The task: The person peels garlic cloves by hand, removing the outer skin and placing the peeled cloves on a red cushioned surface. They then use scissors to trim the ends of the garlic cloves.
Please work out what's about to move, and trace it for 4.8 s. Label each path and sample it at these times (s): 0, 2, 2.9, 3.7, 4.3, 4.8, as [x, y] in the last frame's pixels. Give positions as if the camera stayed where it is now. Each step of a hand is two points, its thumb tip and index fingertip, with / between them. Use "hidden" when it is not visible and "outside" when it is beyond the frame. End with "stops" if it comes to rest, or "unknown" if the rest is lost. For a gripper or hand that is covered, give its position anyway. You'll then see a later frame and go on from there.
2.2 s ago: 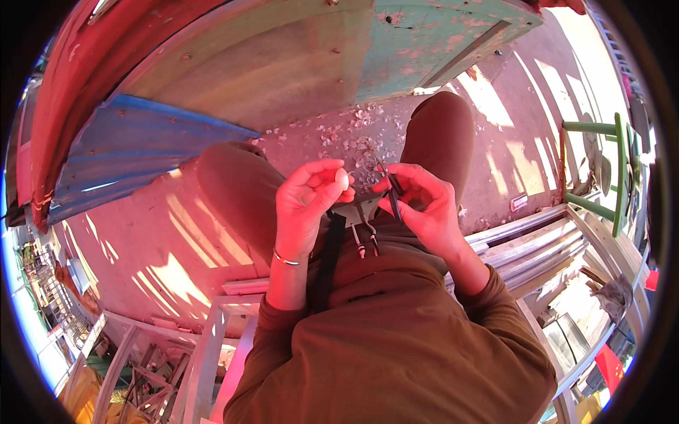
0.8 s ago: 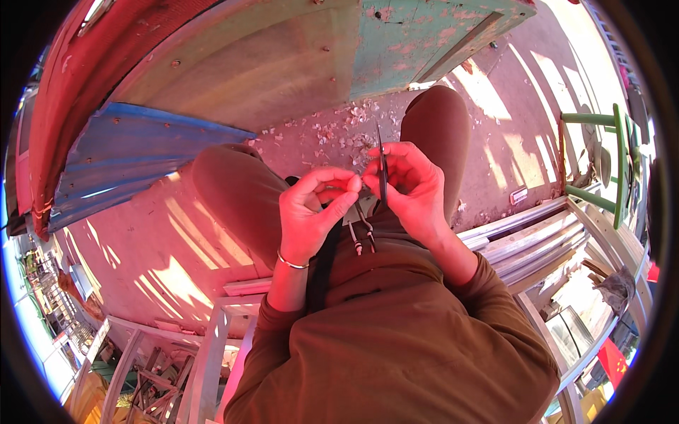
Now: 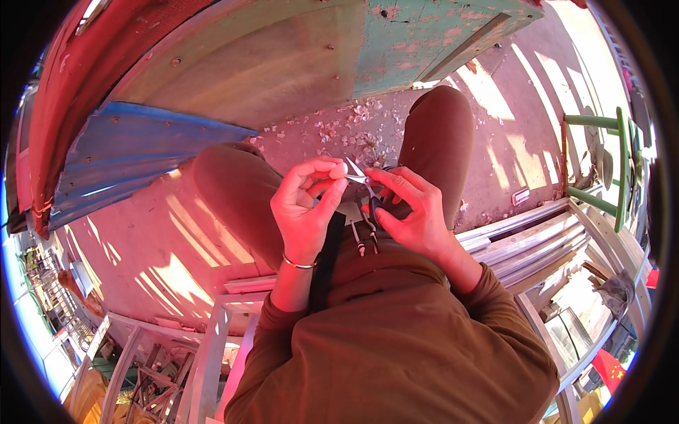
small black-handled scissors: [368, 185] [376, 181] [383, 170] [386, 173] [369, 189] [388, 177]
white garlic clove: [339, 171] [339, 174] [355, 179] [346, 174] stops
left hand: [341, 182]/[330, 164] [338, 177]/[328, 168] [354, 187]/[346, 175] [333, 180]/[335, 165] stops
right hand: [378, 207]/[369, 171] [379, 202]/[374, 170] [377, 180]/[378, 152] [382, 192]/[383, 164] [367, 213]/[367, 175] [372, 197]/[374, 167]

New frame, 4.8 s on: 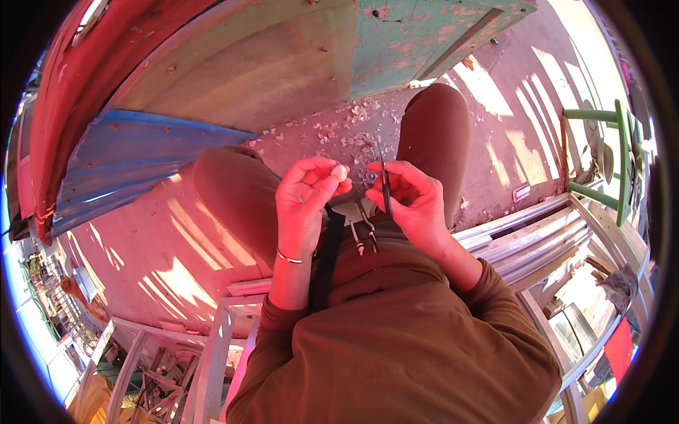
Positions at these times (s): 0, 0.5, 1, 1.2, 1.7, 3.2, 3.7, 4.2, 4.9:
small black-handled scissors: [384, 177] [376, 173] [387, 169] [380, 173] [394, 162] [368, 184] [382, 173] [402, 154] [366, 188]
white garlic clove: [339, 173] [350, 179] [349, 177] [352, 179] [340, 174] [338, 167] [342, 169] [354, 179] [342, 170]
left hand: [332, 178]/[330, 163] [349, 188]/[343, 168] [348, 186]/[347, 165] [352, 189]/[348, 167] [331, 183]/[337, 162] [330, 176]/[334, 158] [334, 178]/[337, 161] [347, 187]/[350, 168] [339, 180]/[336, 159]
right hand: [369, 197]/[370, 167] [362, 182]/[364, 157] [372, 178]/[376, 152] [367, 182]/[371, 154] [383, 174]/[386, 153] [371, 202]/[365, 167] [373, 191]/[371, 160] [385, 166]/[391, 141] [371, 208]/[366, 174]

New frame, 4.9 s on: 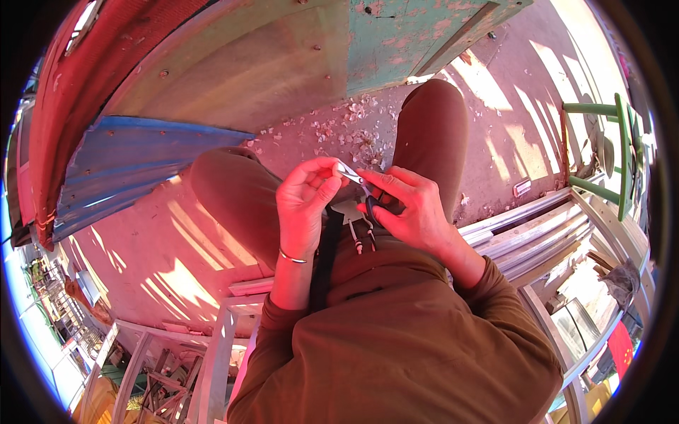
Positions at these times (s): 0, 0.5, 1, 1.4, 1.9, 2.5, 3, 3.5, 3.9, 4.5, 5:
small black-handled scissors: [364, 187] [366, 187] [370, 186] [367, 187] [368, 187] [381, 186] [380, 163] [392, 164] [370, 183] [371, 184] [364, 189]
white garlic clove: [338, 170] [337, 169] [337, 172] [332, 172] [332, 172] [335, 175] [352, 184] [338, 178] [333, 172] stops
left hand: [336, 180]/[332, 158] [337, 180]/[333, 159] [337, 181]/[331, 161] [335, 181]/[329, 163] [330, 180]/[322, 164] [331, 180]/[325, 162] [346, 187]/[344, 171] [333, 180]/[333, 163] [329, 178]/[324, 161] stops
right hand: [369, 207]/[363, 172] [373, 207]/[369, 174] [372, 206]/[369, 176] [373, 207]/[366, 175] [380, 203]/[367, 173] [376, 200]/[371, 170] [363, 180]/[363, 155] [379, 175]/[381, 150] [377, 202]/[369, 168] [370, 204]/[369, 171] [369, 209]/[365, 175]

